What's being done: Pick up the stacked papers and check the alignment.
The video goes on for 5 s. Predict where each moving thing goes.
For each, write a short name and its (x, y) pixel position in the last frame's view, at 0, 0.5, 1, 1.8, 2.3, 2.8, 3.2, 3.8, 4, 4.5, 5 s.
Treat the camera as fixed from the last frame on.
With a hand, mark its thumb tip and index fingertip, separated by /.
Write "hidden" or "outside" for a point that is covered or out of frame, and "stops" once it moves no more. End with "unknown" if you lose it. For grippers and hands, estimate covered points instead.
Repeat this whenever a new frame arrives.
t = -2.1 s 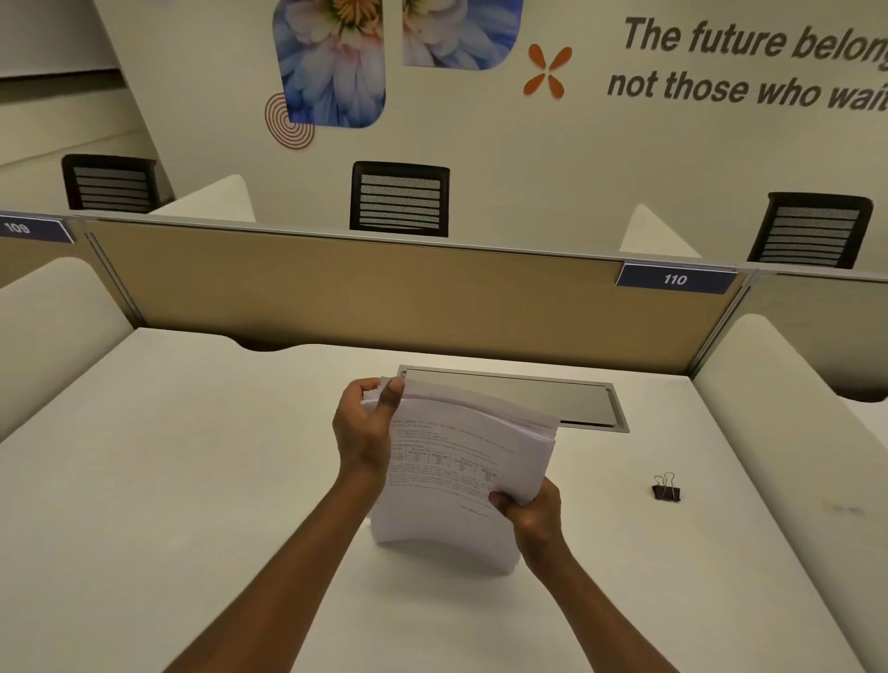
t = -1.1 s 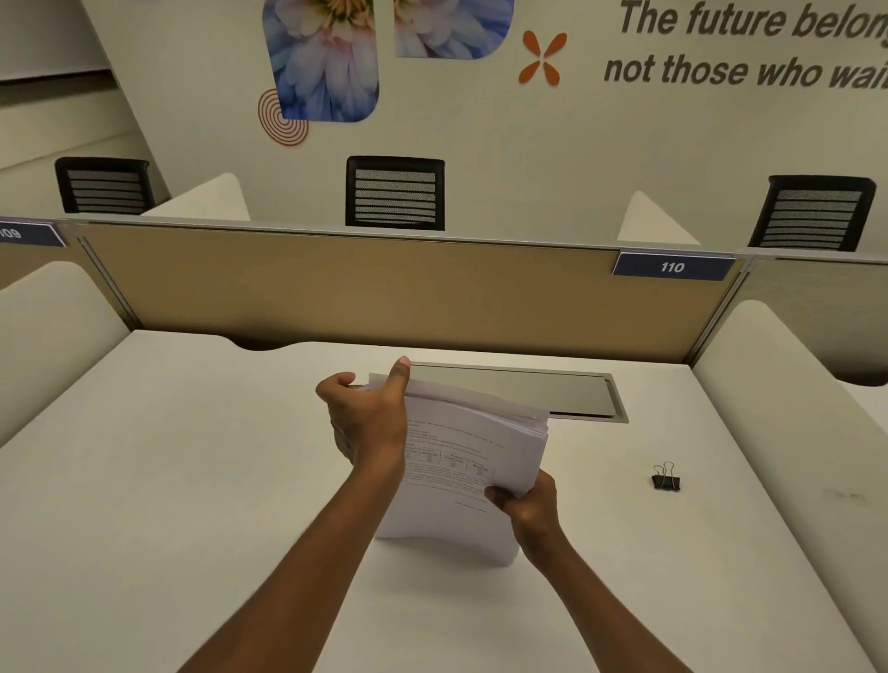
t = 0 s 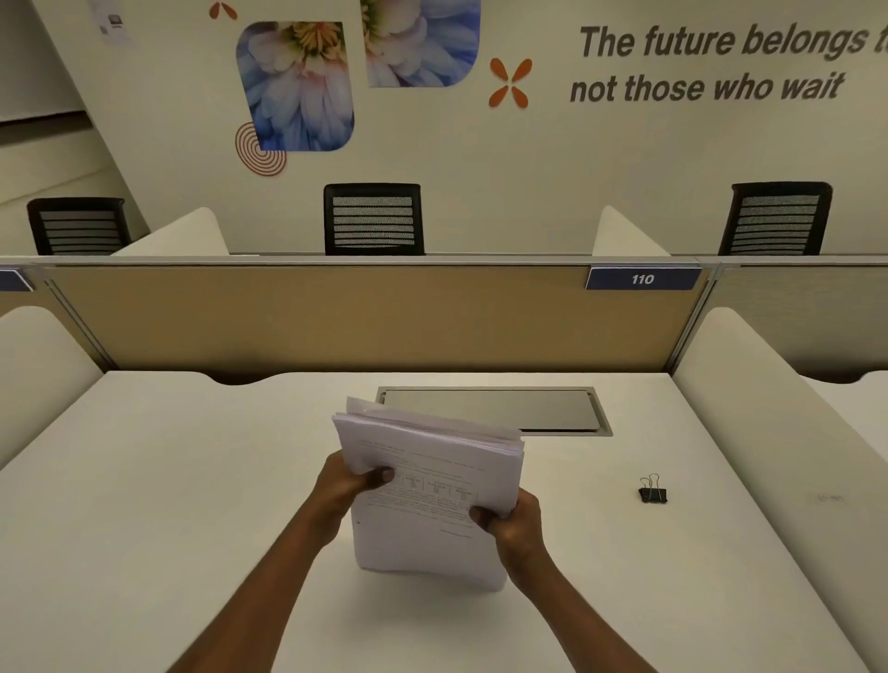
stack of printed papers: (430, 498) (434, 503) (438, 504) (437, 503) (440, 506) (441, 506) (443, 495) (443, 498) (450, 504) (439, 518) (459, 499)
left hand: (400, 472)/(396, 452) (404, 480)/(395, 462) (375, 384)/(352, 411) (343, 397)/(331, 409) (412, 503)/(404, 475) (414, 518)/(402, 497) (378, 463)/(365, 449) (417, 460)/(413, 410) (415, 457)/(412, 436) (358, 455)/(364, 441) (378, 481)/(376, 468)
right hand: (469, 513)/(470, 488) (477, 511)/(481, 497) (478, 518)/(481, 496) (476, 517)/(477, 503) (481, 518)/(484, 494) (475, 515)/(484, 493) (487, 494)/(489, 475) (483, 483)/(478, 465) (484, 481)/(481, 463) (570, 507)/(555, 482) (531, 501)/(540, 480)

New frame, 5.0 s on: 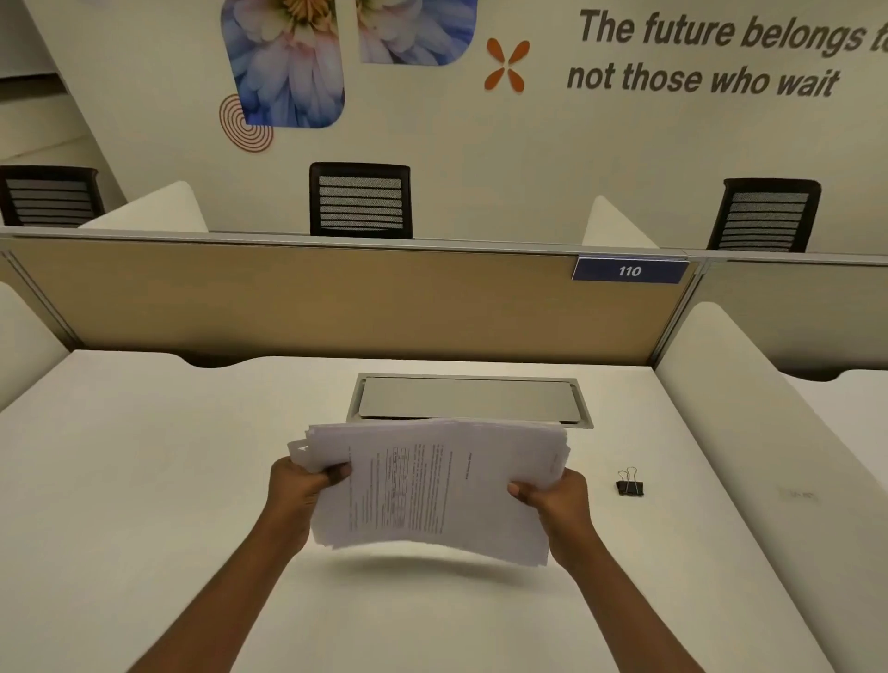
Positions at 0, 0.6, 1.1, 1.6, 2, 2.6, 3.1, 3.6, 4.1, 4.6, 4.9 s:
stack of printed papers: (433, 491) (439, 511) (440, 510) (444, 506) (447, 507) (442, 460) (449, 471) (441, 487) (432, 508) (434, 513) (433, 518)
left hand: (349, 471)/(348, 458) (355, 495)/(352, 471) (363, 500)/(353, 477) (349, 431)/(329, 432) (344, 436)/(325, 432) (338, 482)/(335, 459) (408, 450)/(391, 427) (409, 460)/(403, 435) (406, 479)/(396, 448) (403, 495)/(393, 466) (405, 500)/(400, 465)
right hand: (505, 495)/(516, 473) (510, 525)/(517, 498) (508, 530)/(516, 499) (508, 532)/(516, 498) (507, 530)/(514, 498) (500, 512)/(508, 487) (474, 555)/(490, 521) (489, 396)/(503, 361) (409, 431)/(407, 420) (404, 457)/(407, 446) (406, 459)/(408, 459)

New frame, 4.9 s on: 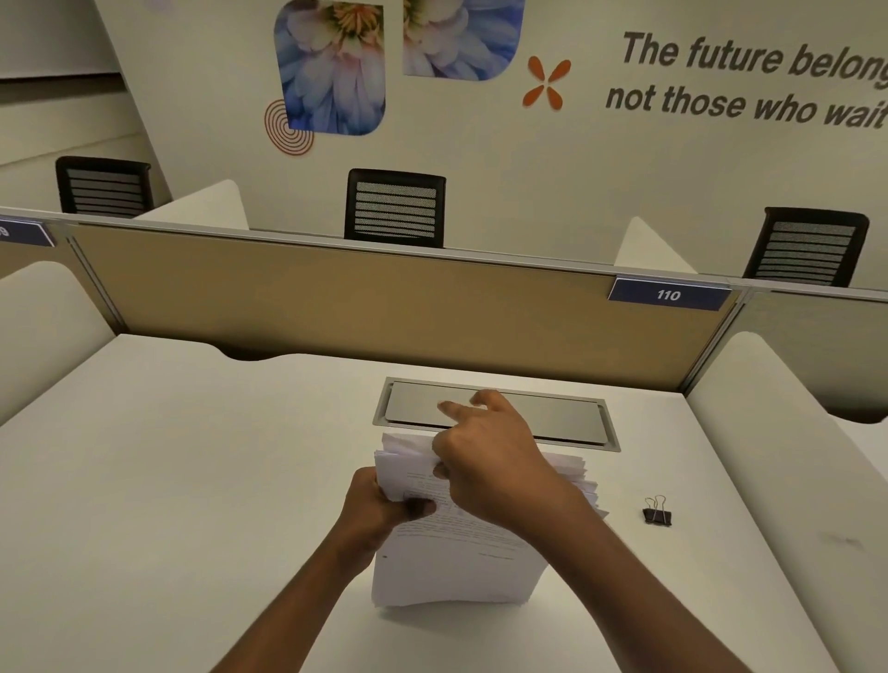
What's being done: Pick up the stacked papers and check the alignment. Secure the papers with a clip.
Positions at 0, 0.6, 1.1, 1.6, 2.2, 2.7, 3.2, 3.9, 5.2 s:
stack of printed papers: (466, 527) (470, 528) (473, 535) (465, 508) (461, 502) (476, 511) (484, 506) (499, 504) (498, 505)
black binder clip: (656, 516) (656, 516) (656, 516) (656, 516) (656, 516) (656, 516) (656, 516) (656, 516) (629, 423)
left hand: (437, 507)/(434, 472) (443, 504)/(429, 472) (443, 501)/(436, 476) (436, 483)/(429, 454) (436, 462)/(423, 445) (448, 487)/(442, 466) (463, 481)/(453, 467) (473, 469)/(472, 460) (470, 473)/(468, 455)
right hand: (444, 467)/(445, 466) (451, 454)/(451, 450) (439, 466)/(451, 398) (504, 531)/(505, 492) (496, 506)/(504, 484) (507, 526)/(521, 499) (515, 517)/(523, 500) (590, 482)/(585, 486) (631, 430)/(637, 416)

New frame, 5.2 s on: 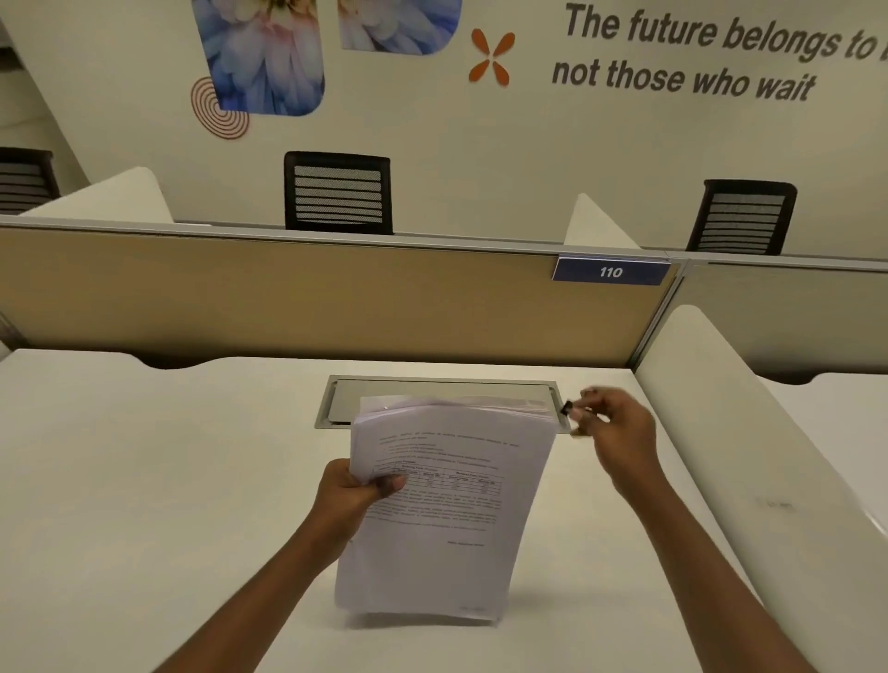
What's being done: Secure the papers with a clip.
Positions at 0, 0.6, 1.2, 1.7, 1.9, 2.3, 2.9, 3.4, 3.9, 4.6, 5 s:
stack of printed papers: (437, 509) (378, 545) (321, 581) (319, 583) (321, 581) (321, 599) (311, 629) (286, 637) (302, 619) (341, 608) (338, 579)
black binder clip: (570, 409) (323, 420) (228, 451) (221, 498) (227, 510) (247, 501) (239, 522) (244, 503) (248, 499) (237, 500) (263, 425)
left hand: (406, 478)/(404, 459) (334, 502)/(336, 476) (288, 522)/(283, 506) (284, 521)/(277, 491) (283, 517)/(282, 504) (288, 518)/(285, 511) (270, 527)/(283, 525) (266, 535)/(279, 503) (282, 532)/(281, 512) (299, 536)/(298, 511) (287, 524)/(290, 490)
right hand: (573, 416)/(577, 403) (337, 438)/(331, 372) (304, 426)/(260, 408) (300, 437)/(229, 453) (293, 459)/(226, 472) (298, 464)/(264, 460) (310, 473)/(261, 486) (291, 488)/(270, 468) (289, 486)/(272, 465) (250, 505)/(242, 442) (322, 449)/(395, 297)

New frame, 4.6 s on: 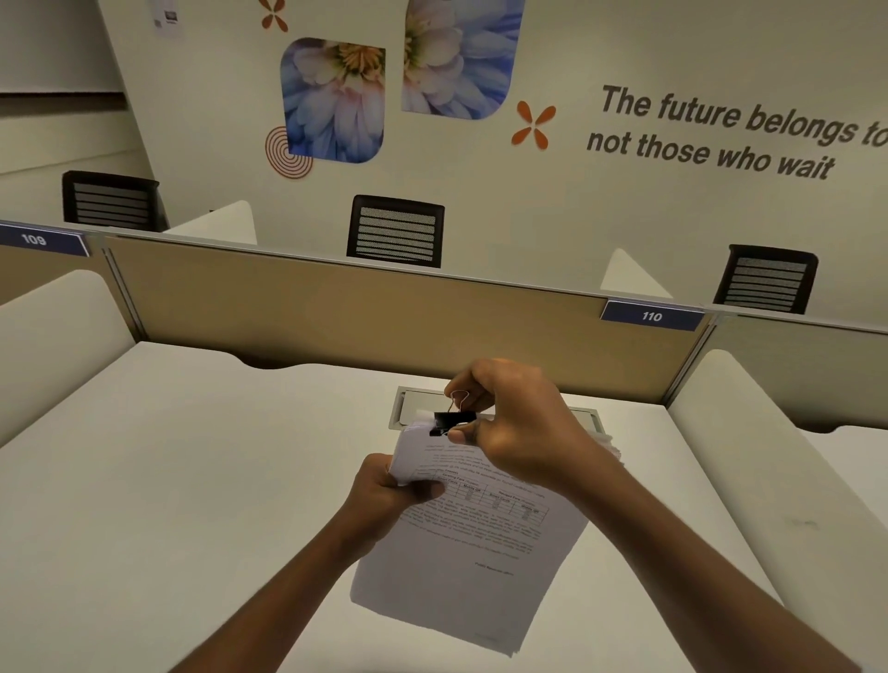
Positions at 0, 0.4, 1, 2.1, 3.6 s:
stack of printed papers: (475, 530) (475, 507) (484, 489) (602, 517) (664, 568)
black binder clip: (452, 422) (432, 391) (422, 361) (556, 400) (607, 472)
left hand: (441, 478)/(444, 458) (438, 465)/(441, 441) (440, 454)/(444, 422) (571, 475)/(560, 463) (590, 527)/(576, 508)
right hand: (445, 433)/(443, 391) (493, 401)/(553, 306) (532, 471)/(544, 439) (645, 483)/(644, 469) (683, 535)/(710, 517)

